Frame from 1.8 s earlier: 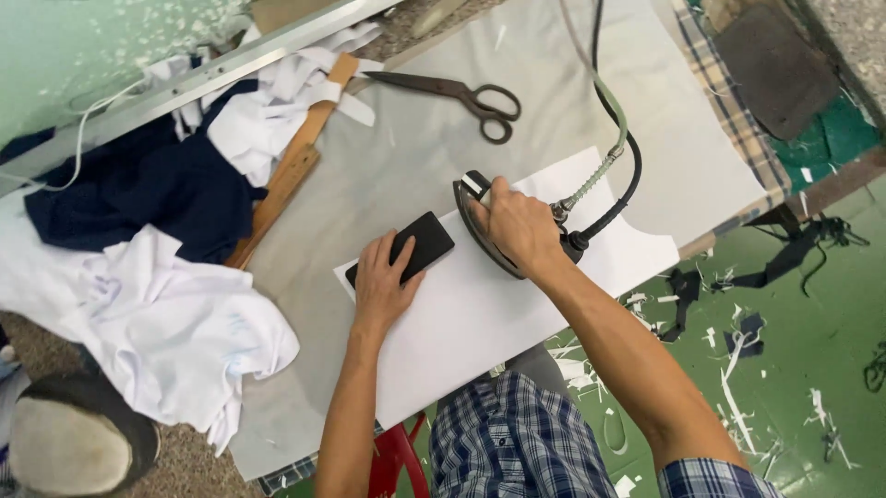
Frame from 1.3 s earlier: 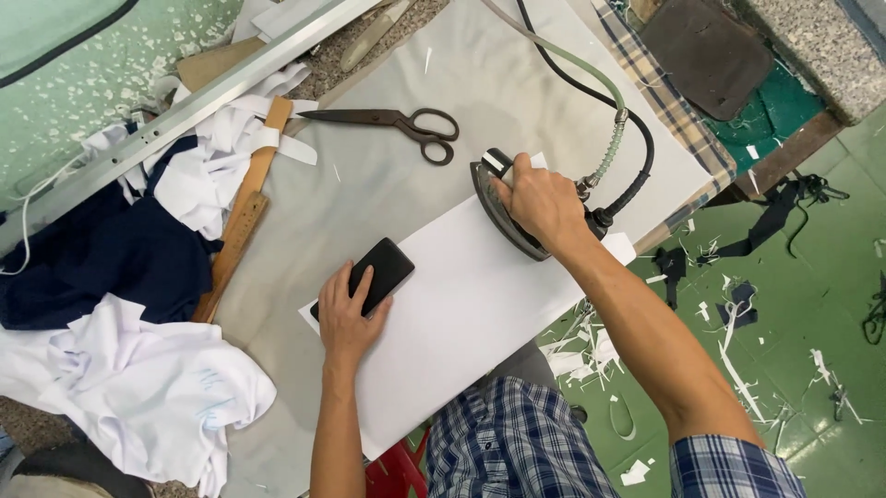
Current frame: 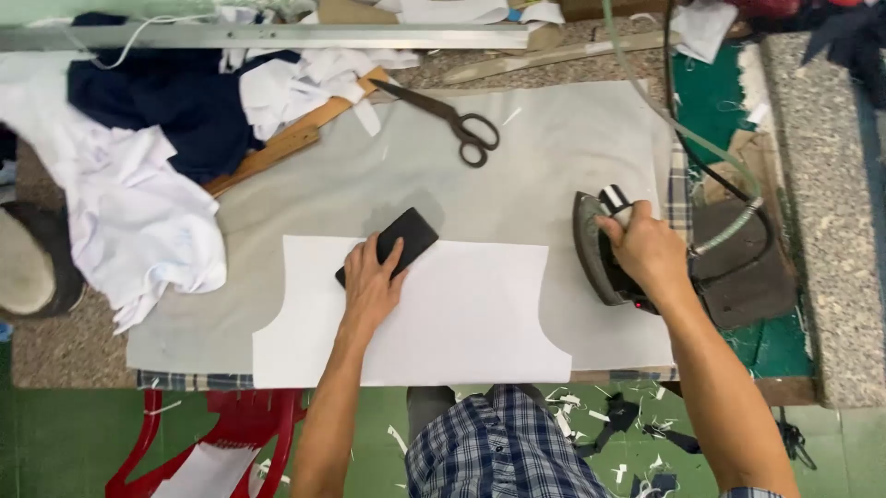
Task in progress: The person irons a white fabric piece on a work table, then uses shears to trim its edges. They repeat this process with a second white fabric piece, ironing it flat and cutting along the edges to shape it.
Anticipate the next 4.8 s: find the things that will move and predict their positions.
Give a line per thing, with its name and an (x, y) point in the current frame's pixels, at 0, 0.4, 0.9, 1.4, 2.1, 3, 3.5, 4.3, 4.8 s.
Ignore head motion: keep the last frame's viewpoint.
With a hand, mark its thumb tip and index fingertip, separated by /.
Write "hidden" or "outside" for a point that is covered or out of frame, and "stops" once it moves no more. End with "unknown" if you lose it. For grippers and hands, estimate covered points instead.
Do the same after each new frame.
steam iron: (620, 252) (609, 241) (610, 238) (610, 238) (605, 235) (279, 333) (244, 288) (411, 366) (506, 342)
black rectangular block: (390, 248) (228, 311) (194, 300) stops
white fabric panel: (422, 311) (422, 311) (407, 314) (401, 281) (401, 273) stops
left hand: (402, 269)/(400, 240) (248, 321)/(225, 299) (335, 289)/(326, 262) (339, 221)/(327, 198) (491, 340)/(479, 299) (262, 342)/(229, 321) (256, 344)/(221, 324) (264, 345)/(233, 324) (391, 329)/(365, 296)
right hand: (597, 221)/(635, 227) (598, 199)/(641, 206) (461, 307)/(480, 272) (455, 235)/(486, 200) (601, 211)/(631, 201) (249, 348)/(271, 321) (223, 278)/(251, 263) (391, 333)/(421, 337) (484, 319)/(514, 317)

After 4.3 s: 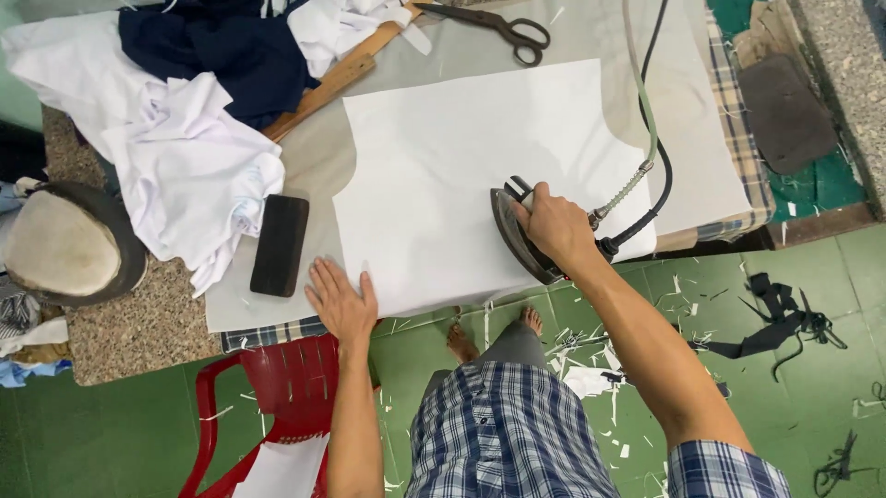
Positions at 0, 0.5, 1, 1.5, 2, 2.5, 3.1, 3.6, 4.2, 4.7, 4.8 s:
steam iron: (543, 232) (624, 193) (549, 192) (405, 163) (365, 145) (367, 143) (497, 139) (636, 178) (657, 150) (672, 84) (672, 76)
black rectangular block: (280, 245) (280, 245) (280, 245) (280, 245) (280, 245) (305, 261) (393, 153) (403, 129) (436, 152) (596, 200) (554, 184)
left hand: (364, 274)/(327, 260) (493, 226)/(459, 203) (427, 224)/(396, 211) (375, 233)/(340, 226) (362, 233)/(323, 227) (328, 268)/(290, 260) (407, 165)/(393, 136) (421, 143)/(407, 114) (456, 169)/(443, 137) (594, 218)/(612, 192) (558, 206)/(570, 178)
right hand: (514, 208)/(539, 210) (601, 174)/(624, 173) (522, 206)/(526, 186) (381, 191)/(380, 165) (337, 166)/(343, 143) (330, 161)/(339, 141) (472, 109)/(495, 115) (628, 134)/(651, 150) (649, 108)/(672, 118) (663, 36)/(692, 32) (676, 35)/(698, 24)

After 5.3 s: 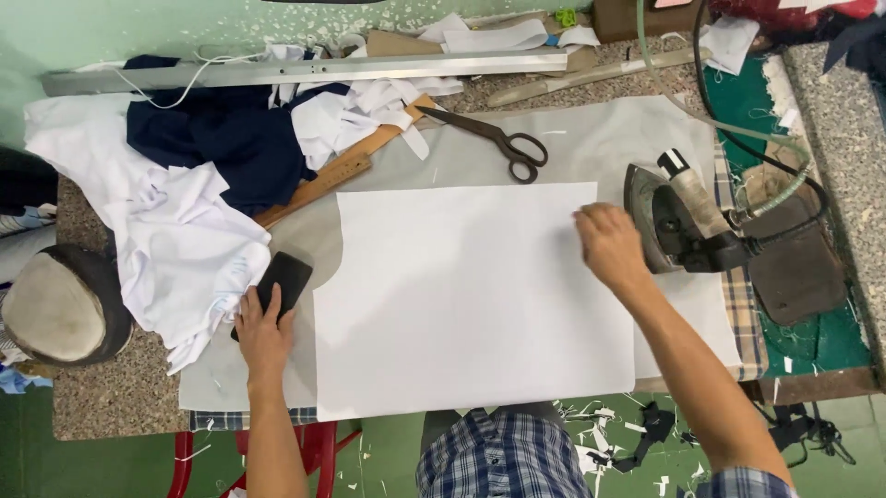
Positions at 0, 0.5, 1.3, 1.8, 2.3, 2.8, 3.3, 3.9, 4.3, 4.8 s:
steam iron: (676, 217) (676, 217) (676, 217) (676, 217) (676, 217) (676, 217) (676, 217) (668, 215) (670, 220) (532, 354)
white fabric panel: (471, 297) (477, 320) (466, 324) (476, 349) (468, 331) (470, 293) (464, 284) (458, 276) stops
left hand: (289, 309)/(277, 285) (353, 267)/(339, 247) (369, 265)/(359, 237) (370, 324)/(365, 309) (360, 255)/(353, 257) (358, 185)/(348, 191) (371, 312)/(357, 295) (561, 318)/(536, 279) (623, 372)/(608, 326) (412, 345)/(385, 321)
right hand: (585, 220)/(582, 210) (568, 257)/(565, 263) (545, 264)/(551, 243) (576, 321)/(576, 308) (557, 255)/(560, 246) (554, 187)/(556, 175) (613, 322)/(617, 307) (682, 248)/(708, 214) (668, 200)/(691, 184) (499, 373)/(503, 338)

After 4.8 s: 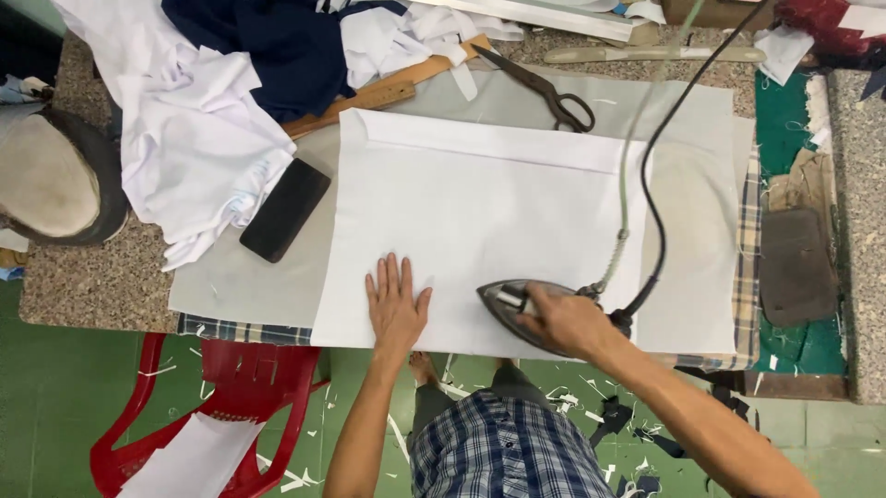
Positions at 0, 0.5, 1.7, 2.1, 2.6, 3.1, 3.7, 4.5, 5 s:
steam iron: (547, 315) (406, 279) (372, 216) (360, 172) (359, 172) (483, 260) (528, 222) (627, 252) (528, 290)
black rectangular block: (285, 209) (285, 209) (355, 292) (341, 275) (343, 280) (393, 230) (416, 199) (413, 203) (375, 277)
left hand: (429, 288)/(405, 260) (325, 283)/(297, 260) (359, 314)/(360, 282) (359, 293)/(349, 265) (356, 295)/(353, 267) (408, 242)/(405, 210) (432, 212)/(425, 181) (434, 218)/(424, 188) (399, 283)/(380, 259)
right hand: (519, 324)/(527, 292) (359, 290)/(378, 264) (324, 238)/(344, 212) (308, 186)/(330, 163) (311, 158)/(344, 148) (456, 233)/(481, 239) (518, 185)/(537, 201) (622, 217)/(644, 230) (489, 302)/(507, 284)

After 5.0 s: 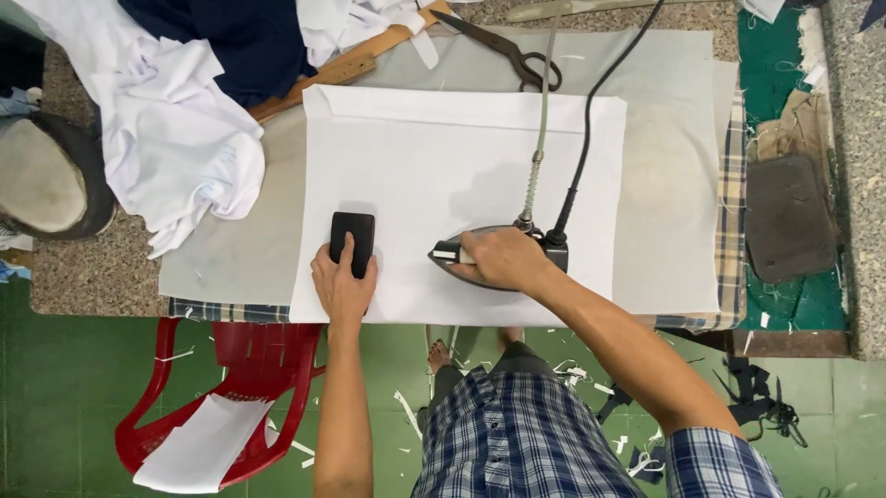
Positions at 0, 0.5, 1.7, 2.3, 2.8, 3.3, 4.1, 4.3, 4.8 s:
steam iron: (498, 257) (517, 293) (635, 187) (692, 211) (697, 166) stops
black rectangular block: (350, 253) (353, 251) (550, 284) (536, 233) (448, 199) (332, 200) (239, 235) stops
white fabric panel: (460, 205) (460, 205) (460, 205) (460, 205) (460, 205) (460, 205) (453, 246) (452, 242) (459, 235)
left hand: (372, 257)/(352, 235) (372, 259)/(350, 235) (566, 305)/(588, 279) (555, 255)/(566, 224) (474, 211)/(467, 180) (349, 210)/(335, 180) (264, 216)/(245, 199) (346, 185)/(339, 163) (357, 134)/(348, 133)
right hand: (455, 270)/(475, 252) (483, 275)/(510, 275) (623, 151)/(645, 160) (691, 172)/(713, 187) (705, 135)/(736, 126) (586, 158)/(595, 140) (509, 234)/(511, 230) (536, 194)/(538, 172) (549, 146)/(555, 136)

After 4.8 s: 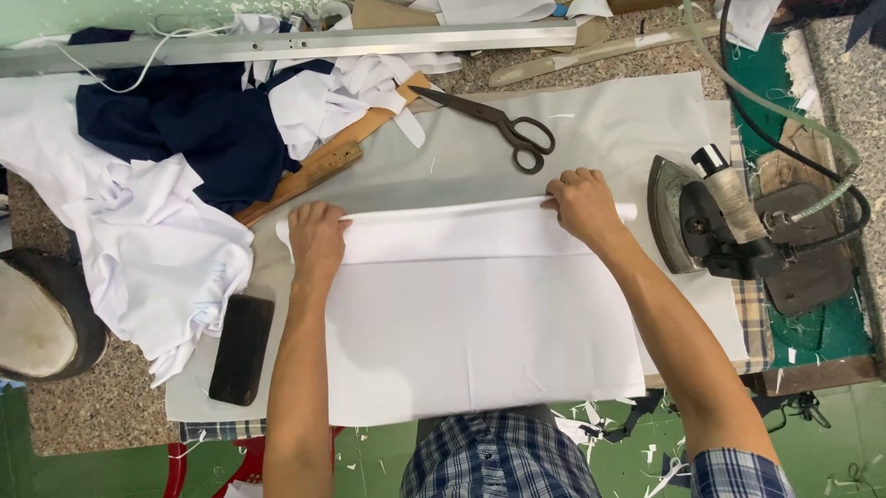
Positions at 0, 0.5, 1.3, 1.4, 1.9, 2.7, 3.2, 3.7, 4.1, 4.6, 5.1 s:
steam iron: (706, 216) (706, 216) (701, 218) (699, 214) (692, 222) (423, 345) (318, 343) (336, 346) (490, 330) (635, 303) (580, 314)
black rectangular block: (241, 349) (241, 349) (241, 349) (241, 349) (241, 349) (241, 349) (210, 376) (214, 381) (376, 352) (420, 382) (399, 349)
white fabric panel: (471, 307) (460, 268) (453, 262) stops
left hand: (349, 220)/(339, 221) (339, 229)/(343, 219) (453, 340)/(428, 305) (508, 334)/(482, 296) (551, 385)/(537, 343) (302, 344)/(272, 323) (230, 381)/(196, 371) (245, 383)/(207, 373) (392, 372)/(387, 339) outside (429, 369)/(427, 327)
right hand: (549, 204)/(554, 194) (550, 218)/(548, 211) (687, 261)/(733, 217) (704, 250)/(742, 211) (695, 205)/(705, 203) (379, 371)/(392, 342) (271, 373)/(288, 348) (285, 368)/(308, 349) (452, 323)/(481, 318) (616, 281)/(649, 281) (546, 322)/(564, 298)

